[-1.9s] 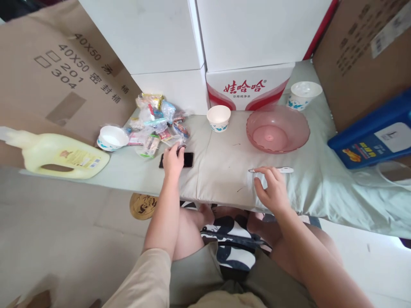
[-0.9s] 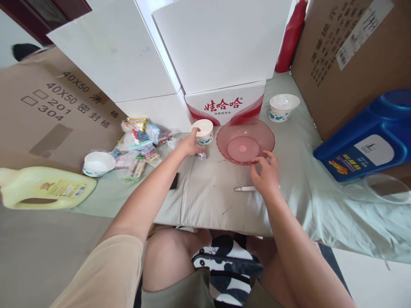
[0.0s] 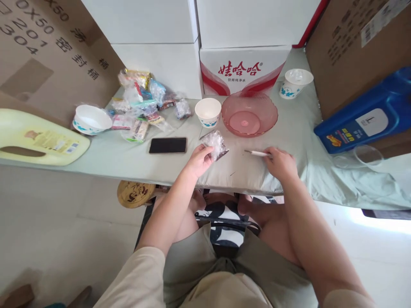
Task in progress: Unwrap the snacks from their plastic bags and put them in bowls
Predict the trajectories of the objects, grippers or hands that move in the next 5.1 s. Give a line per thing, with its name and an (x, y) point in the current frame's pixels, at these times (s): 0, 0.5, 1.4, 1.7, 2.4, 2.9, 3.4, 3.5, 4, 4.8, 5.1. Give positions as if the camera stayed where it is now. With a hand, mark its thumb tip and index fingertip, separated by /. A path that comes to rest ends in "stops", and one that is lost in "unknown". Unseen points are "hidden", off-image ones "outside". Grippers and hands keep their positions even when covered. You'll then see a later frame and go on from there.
white craft knife: (261, 154) (235, 149) (262, 154) stops
brown chocolate snack packets: (215, 145) (225, 143) (223, 153) (227, 158) (228, 159) (225, 160) (227, 159) (227, 158) (234, 157) (233, 162) (234, 161)
clear plastic wrap: (214, 142) (225, 141) (225, 153) (227, 155) (219, 155) (217, 157) (222, 155) (222, 156) (227, 153) (228, 169) (231, 168)
left hand: (216, 148)/(214, 144) (229, 152)/(225, 142) (227, 156)/(221, 143) (230, 165)/(229, 156) (210, 143)/(205, 146) (211, 151)/(208, 145) (204, 151)/(203, 145) (208, 153)/(207, 150) (205, 148)/(203, 149) (217, 169)/(221, 161) (216, 164)/(216, 164)
right hand: (266, 156)/(264, 155) (236, 154)/(233, 162) (240, 162)/(237, 153) (234, 167)/(231, 155) (235, 163)/(231, 151) (234, 161)/(229, 159) (249, 156)/(248, 146) (243, 159)/(245, 143) (263, 157)/(256, 150) (247, 178)/(244, 179) (251, 178)/(246, 177)

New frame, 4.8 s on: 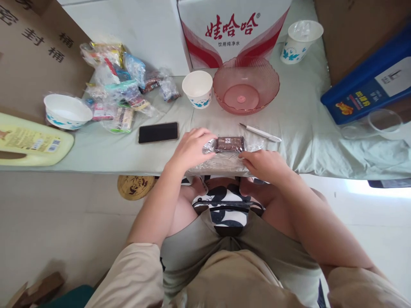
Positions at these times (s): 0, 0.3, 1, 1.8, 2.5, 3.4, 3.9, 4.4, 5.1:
brown chocolate snack packets: (229, 145) (230, 143) (231, 148) (230, 149) (227, 153) (235, 150) (275, 116) (232, 86) (230, 101)
clear plastic wrap: (225, 152) (227, 151) (220, 153) (214, 148) (222, 152) (226, 163) (232, 153) (234, 153) (219, 146)
left hand: (211, 154)/(215, 144) (211, 148)/(211, 149) (206, 138)/(203, 140) (190, 124)/(188, 120) (206, 166)/(203, 167) (211, 154)/(217, 146) (212, 150)/(216, 146) (211, 150)/(215, 146) (207, 138)/(211, 131)
right hand: (245, 161)/(242, 161) (249, 159)/(244, 159) (249, 167)/(236, 142) (250, 169)/(238, 144) (233, 160)/(223, 145) (235, 158)/(231, 138) (276, 120)/(258, 115) (228, 93)/(229, 85) (245, 178)/(235, 161)

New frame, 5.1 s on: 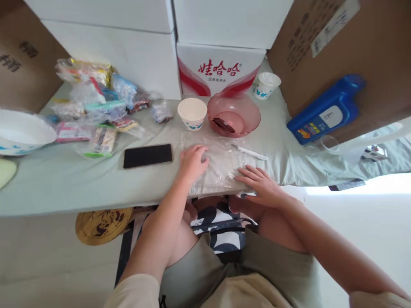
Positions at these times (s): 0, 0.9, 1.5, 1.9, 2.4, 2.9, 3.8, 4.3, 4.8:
clear plastic wrap: (217, 165) (233, 159) (230, 163) (226, 169) (232, 175) (225, 166) (227, 160) (225, 168) (218, 158)
left hand: (206, 158)/(209, 151) (205, 168)/(191, 166) (202, 153)/(200, 153) (199, 153)/(197, 150) (208, 157)/(211, 149) (202, 140)/(199, 135) (215, 156)/(214, 151) (218, 155)/(214, 161) (209, 155)/(202, 145)
right hand: (246, 195)/(235, 179) (267, 163)/(262, 167) (267, 158)/(265, 156) (260, 171)/(258, 154) (259, 187)/(253, 169) (232, 167)/(235, 170) (242, 151)/(234, 148) (234, 159)/(236, 155) (238, 158)/(238, 144)

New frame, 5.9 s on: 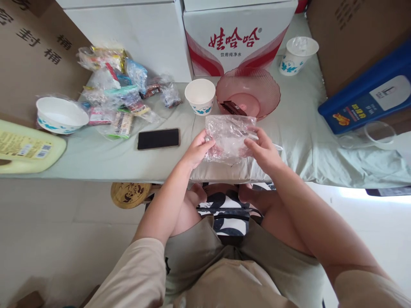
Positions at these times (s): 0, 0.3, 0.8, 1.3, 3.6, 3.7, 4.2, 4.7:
clear plastic wrap: (229, 139) (230, 138) (231, 149) (237, 144) hidden hidden hidden hidden
blue snack packets: (171, 96) (171, 96) (171, 96) (171, 96) (166, 103) (179, 116) (229, 142) (226, 140)
clear plastic wrap: (171, 94) (171, 94) (171, 94) (171, 94) (165, 101) (178, 114) (229, 142) (225, 140)
left hand: (218, 141)/(217, 135) (218, 142)/(218, 135) (216, 142)/(215, 145) (231, 145)/(225, 134) (166, 106)/(162, 103) (179, 120)/(173, 111) (230, 148)/(221, 128) (221, 151)/(219, 152)
right hand: (240, 140)/(242, 134) (242, 141)/(243, 133) (249, 135)/(248, 143) (241, 147)/(246, 147) (226, 148)/(225, 151) (227, 151)/(226, 150) (235, 147)/(233, 127) (230, 153)/(229, 147)

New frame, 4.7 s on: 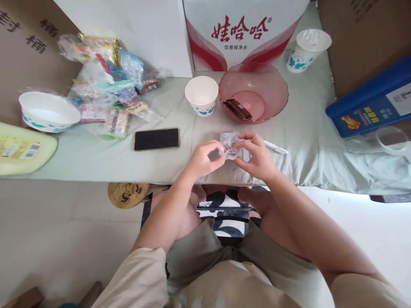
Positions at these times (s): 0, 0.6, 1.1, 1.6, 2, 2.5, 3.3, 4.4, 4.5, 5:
white craft knife: (271, 145) (271, 145) (271, 145) (271, 145) (264, 139) (246, 142) (266, 144) (278, 142) stops
blue snack packets: (230, 145) (241, 151) (235, 148) (242, 139) (225, 132) (223, 137) (223, 135) (230, 143) (229, 143) (231, 147)
clear plastic wrap: (229, 145) (243, 151) (237, 146) (243, 142) (226, 131) (225, 136) (225, 133) (236, 140) (229, 141) (224, 149)
left hand: (224, 156)/(222, 157) (231, 148)/(234, 151) (231, 144)/(229, 131) (235, 143)/(225, 126) (219, 131)/(217, 127) (226, 148)/(219, 121) (222, 143)/(218, 124) (198, 129)/(202, 131) (205, 132)/(204, 134) (198, 152)/(198, 156)
right hand: (233, 158)/(233, 151) (248, 149)/(247, 152) (243, 147)/(242, 129) (244, 141)/(247, 129) (267, 145)/(267, 138) (253, 146)/(247, 154) (271, 147)/(265, 149) (274, 141)/(264, 139) (261, 143)/(255, 133) (251, 174)/(242, 176)

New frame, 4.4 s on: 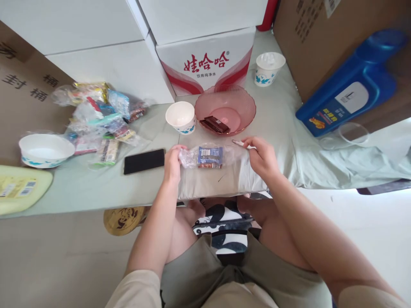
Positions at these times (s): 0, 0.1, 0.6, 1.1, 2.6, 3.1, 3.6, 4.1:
blue snack packets: (210, 157) (209, 156) (209, 160) (208, 160) (229, 124) (236, 125) stops
clear plastic wrap: (212, 154) (209, 155) (201, 163) (205, 166) (205, 153) (201, 166) (203, 171) (204, 170)
left hand: (180, 147)/(185, 148) (186, 149)/(187, 151) (179, 169)/(179, 173) (198, 170)/(196, 158) (190, 153)/(188, 161) (186, 152)/(184, 152) (191, 153)/(188, 143) (200, 195)/(202, 200)
right hand: (249, 149)/(240, 148) (237, 153)/(231, 144) (231, 184)/(224, 187) (219, 162)/(214, 152) (224, 124)/(220, 120) (237, 187)/(232, 190) (244, 196)/(244, 201) (236, 190)/(240, 197)

